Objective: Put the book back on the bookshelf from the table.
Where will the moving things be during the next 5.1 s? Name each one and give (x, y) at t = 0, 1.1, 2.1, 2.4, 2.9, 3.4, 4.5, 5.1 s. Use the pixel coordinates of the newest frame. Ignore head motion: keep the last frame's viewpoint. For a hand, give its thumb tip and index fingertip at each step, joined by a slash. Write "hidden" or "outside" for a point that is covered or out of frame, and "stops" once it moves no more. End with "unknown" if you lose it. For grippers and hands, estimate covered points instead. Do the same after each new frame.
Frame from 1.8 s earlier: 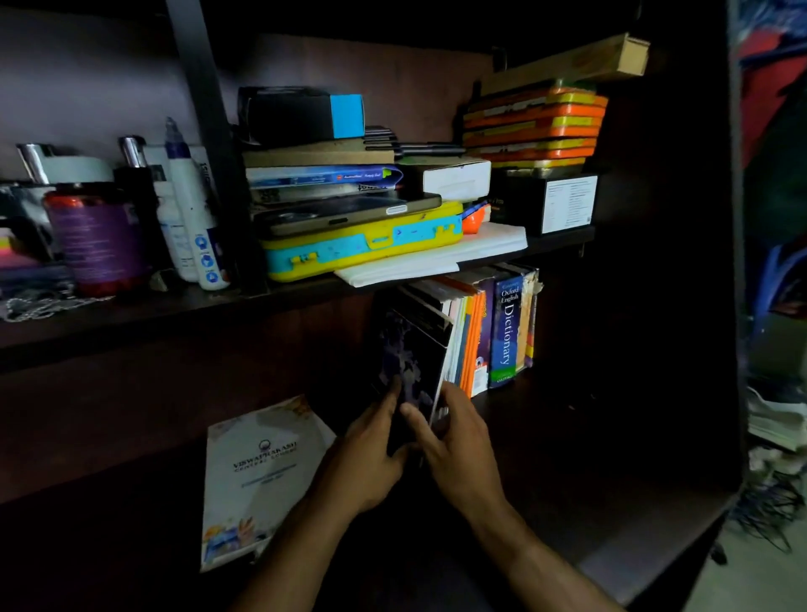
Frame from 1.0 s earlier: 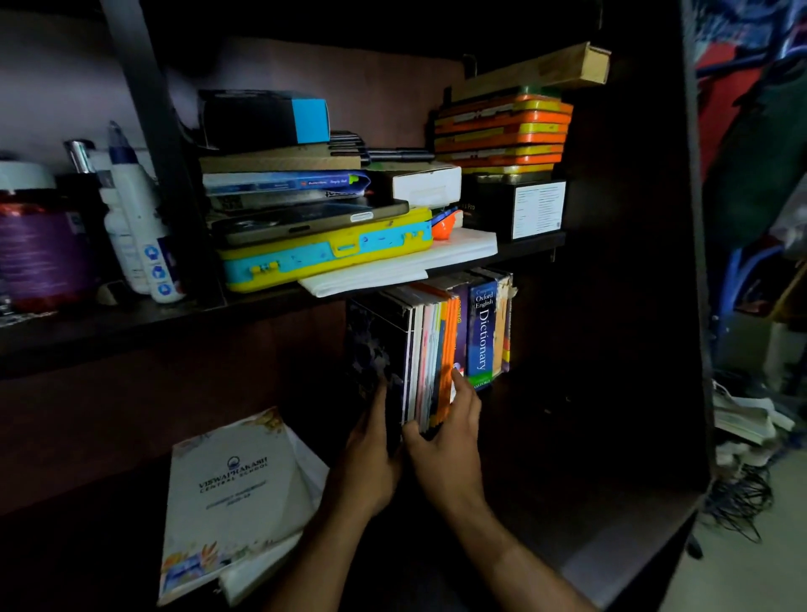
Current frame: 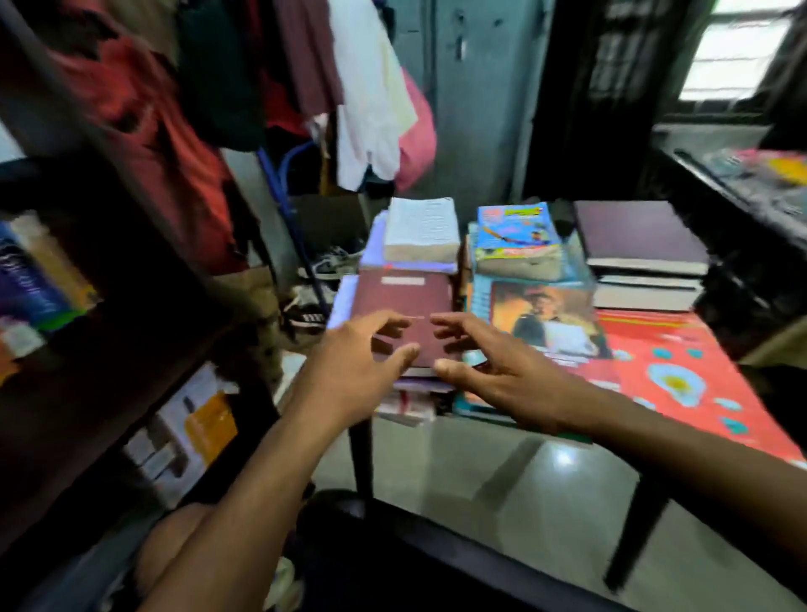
thick blue Focus PSC book: (517, 237) (517, 237) (525, 192) (384, 213) outside outside outside outside
left hand: (416, 349)/(412, 326) (534, 333)/(517, 286) (502, 161)/(481, 173) (369, 219)/(372, 232) outside outside outside outside
right hand: (435, 360)/(427, 317) (556, 301)/(557, 278) (555, 208)/(546, 192) (437, 216)/(427, 186) outside outside outside outside

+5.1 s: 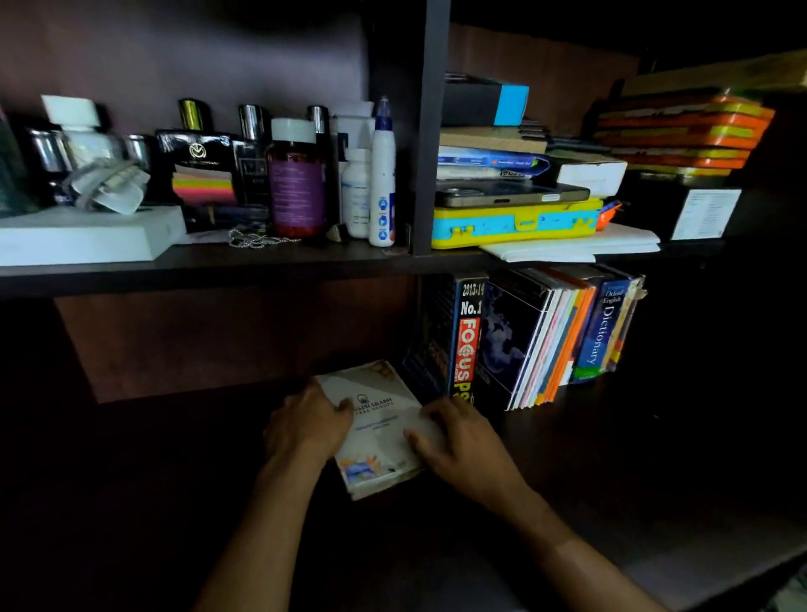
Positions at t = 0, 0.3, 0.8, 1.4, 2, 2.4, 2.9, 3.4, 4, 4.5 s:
thick blue Focus PSC book: (451, 341) (451, 341) (451, 341) (451, 341) (451, 341) (451, 341) (451, 341) (474, 343) stops
white student handbooks: (375, 425) (374, 423) (365, 390) (387, 378) (386, 383) (373, 366) (397, 343) (435, 331) stops
left hand: (350, 396)/(321, 388) (357, 403)/(316, 378) (350, 364)/(337, 351) (326, 341)/(374, 335) (346, 349)/(393, 340) (387, 359)/(363, 324) (443, 341)/(395, 339) (458, 370)/(420, 330) (447, 361)/(408, 338) (446, 351)/(400, 330)
right hand: (410, 431)/(421, 414) (421, 428)/(425, 408) (414, 434)/(417, 401) (423, 424)/(430, 388) (424, 421)/(440, 402) (397, 452)/(391, 395) (422, 420)/(426, 389) (447, 405)/(469, 380) (446, 405)/(470, 365) (452, 405)/(473, 368)

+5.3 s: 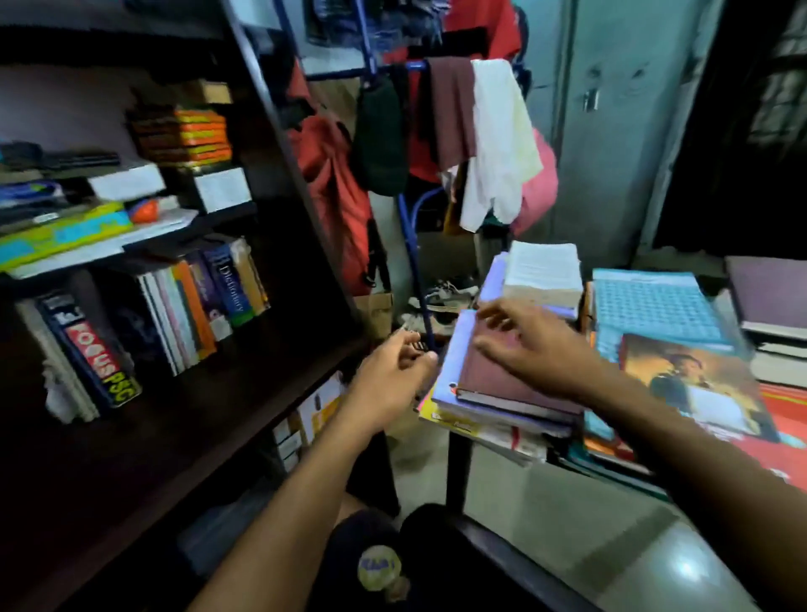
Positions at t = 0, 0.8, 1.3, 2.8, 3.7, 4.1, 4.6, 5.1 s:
maroon hardcover diary: (511, 372) (510, 360) (502, 364) (116, 350) (127, 329) (122, 326) (112, 324) (114, 327)
left hand: (432, 354)/(426, 340) (475, 358)/(462, 361) (464, 365)/(450, 359) (152, 374)/(100, 354) (136, 428)/(102, 391) (115, 425)/(75, 396) (117, 426)/(84, 402) (124, 426)/(100, 405)
right hand: (477, 343)/(477, 322) (515, 362)/(544, 354) (503, 369)/(528, 343) (95, 464)/(116, 375) (141, 380)/(155, 339) (136, 387)/(145, 346) (136, 382)/(125, 337) (131, 404)/(124, 340)

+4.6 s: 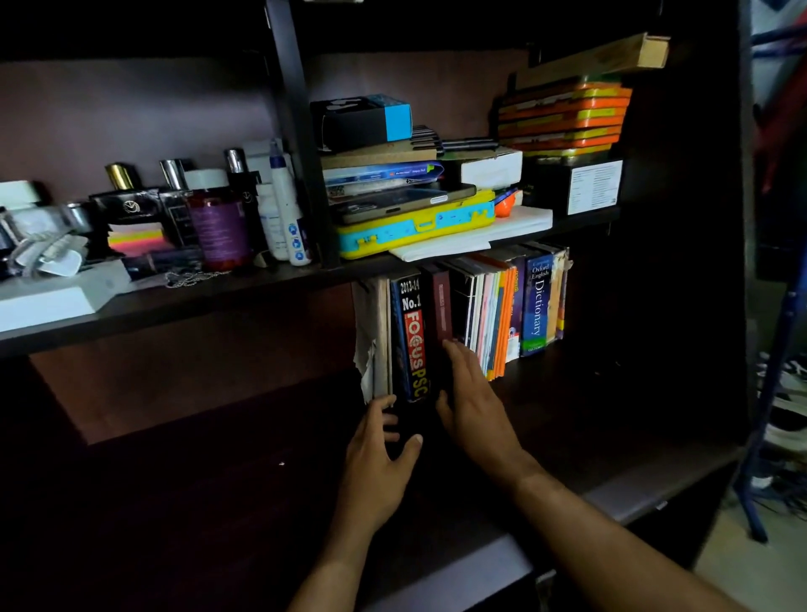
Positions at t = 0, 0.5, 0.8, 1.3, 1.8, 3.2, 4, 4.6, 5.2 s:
lavender checkered notebook: outside outside outside outside outside (473, 540) (301, 552) (303, 588) (303, 588)
magenta and white KSFE diary: hidden hidden hidden hidden hidden outside (479, 551) (504, 457) (476, 408)
plain orange notebook: hidden hidden hidden hidden hidden (543, 468) (378, 471) outside outside
left hand: (418, 435)/(396, 395) (423, 438)/(406, 404) (498, 466)/(491, 435) outside outside (412, 568)/(423, 546) (266, 575)/(257, 536) (456, 511)/(431, 492) (514, 511)/(470, 431)
right hand: (441, 392)/(445, 339) (427, 411)/(440, 341) (540, 513)/(535, 452) outside outside (540, 539)/(545, 504) (544, 539)/(566, 472) (594, 458)/(610, 401) (460, 516)/(469, 393)

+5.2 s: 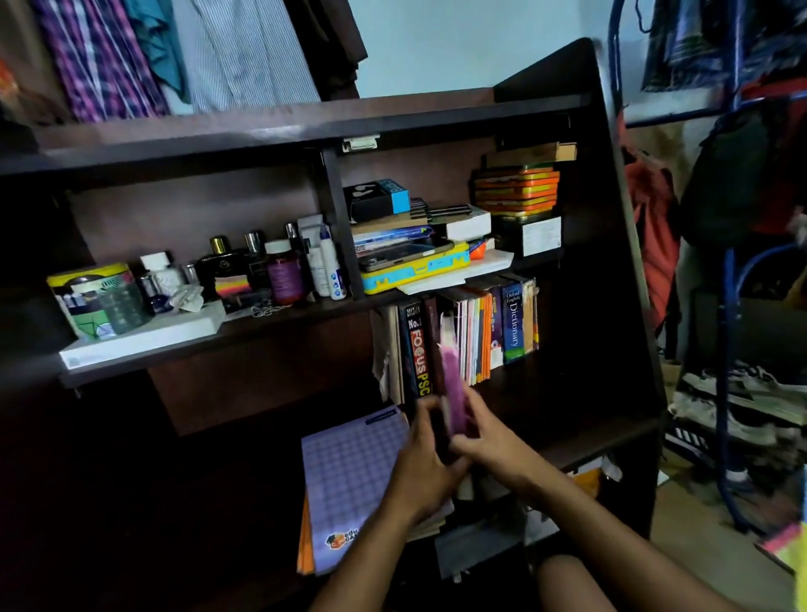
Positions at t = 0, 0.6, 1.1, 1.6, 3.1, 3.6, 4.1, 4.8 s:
magenta and white KSFE diary: (453, 385) (475, 372) (485, 343) (478, 345) (472, 352) (476, 363) (468, 347) (452, 338)
left hand: (477, 447)/(449, 400) (437, 460)/(429, 458) stops
right hand: (442, 445)/(450, 378) (473, 388)/(473, 377) (477, 375)/(481, 372) (471, 379)/(469, 383) (466, 380)/(480, 350) (474, 384)/(483, 356) (466, 361)/(479, 329) (440, 353)/(455, 332)

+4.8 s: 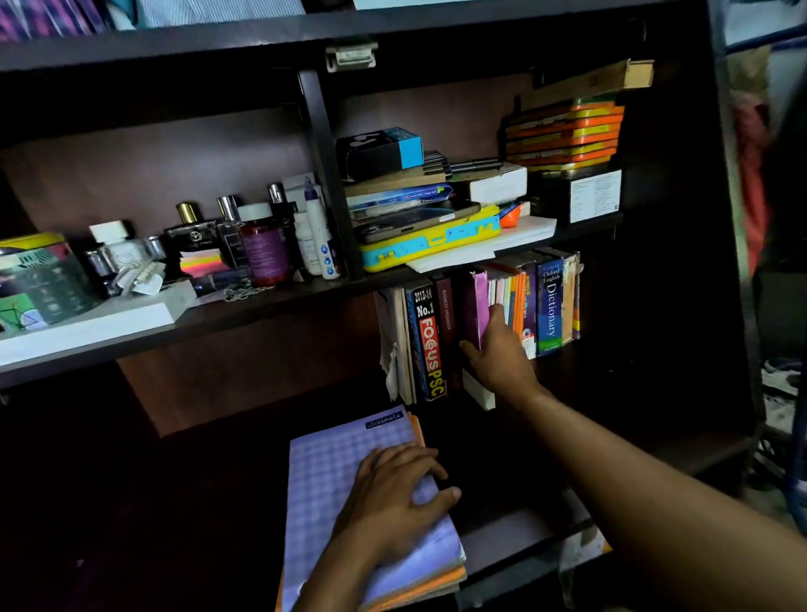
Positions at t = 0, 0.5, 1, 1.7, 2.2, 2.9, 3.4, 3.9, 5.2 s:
white student handbooks: (395, 346) (395, 346) (395, 346) (357, 366) (407, 320) (399, 344) stops
lavender checkered notebook: (363, 502) (365, 505) (364, 501) (377, 495) (377, 495) (361, 501) (166, 485) (149, 417) (60, 396)
magenta and white KSFE diary: (477, 328) (468, 333) stops
plain orange notebook: (422, 587) (422, 587) (422, 587) (422, 587) (422, 587) (422, 587) (422, 587) (422, 587) (200, 439)
orange notebook with white label: (431, 578) (431, 578) (431, 578) (431, 578) (431, 578) (431, 578) (431, 578) (431, 578) (332, 509)
left hand: (456, 484)/(445, 472) (457, 485)/(444, 474) (455, 475)/(442, 450) (378, 356)/(311, 356) (419, 351)/(406, 309) (311, 487)/(274, 452) (105, 474)/(76, 468) (118, 416)/(92, 404) (144, 423)/(126, 404)
right hand: (461, 346)/(479, 319) (472, 385)/(482, 380) (452, 396)/(457, 371) (426, 426)/(429, 408) (427, 440)/(402, 421) (399, 453)/(414, 447) (297, 513)/(332, 447) (282, 497)/(305, 436) (316, 444)/(318, 440)

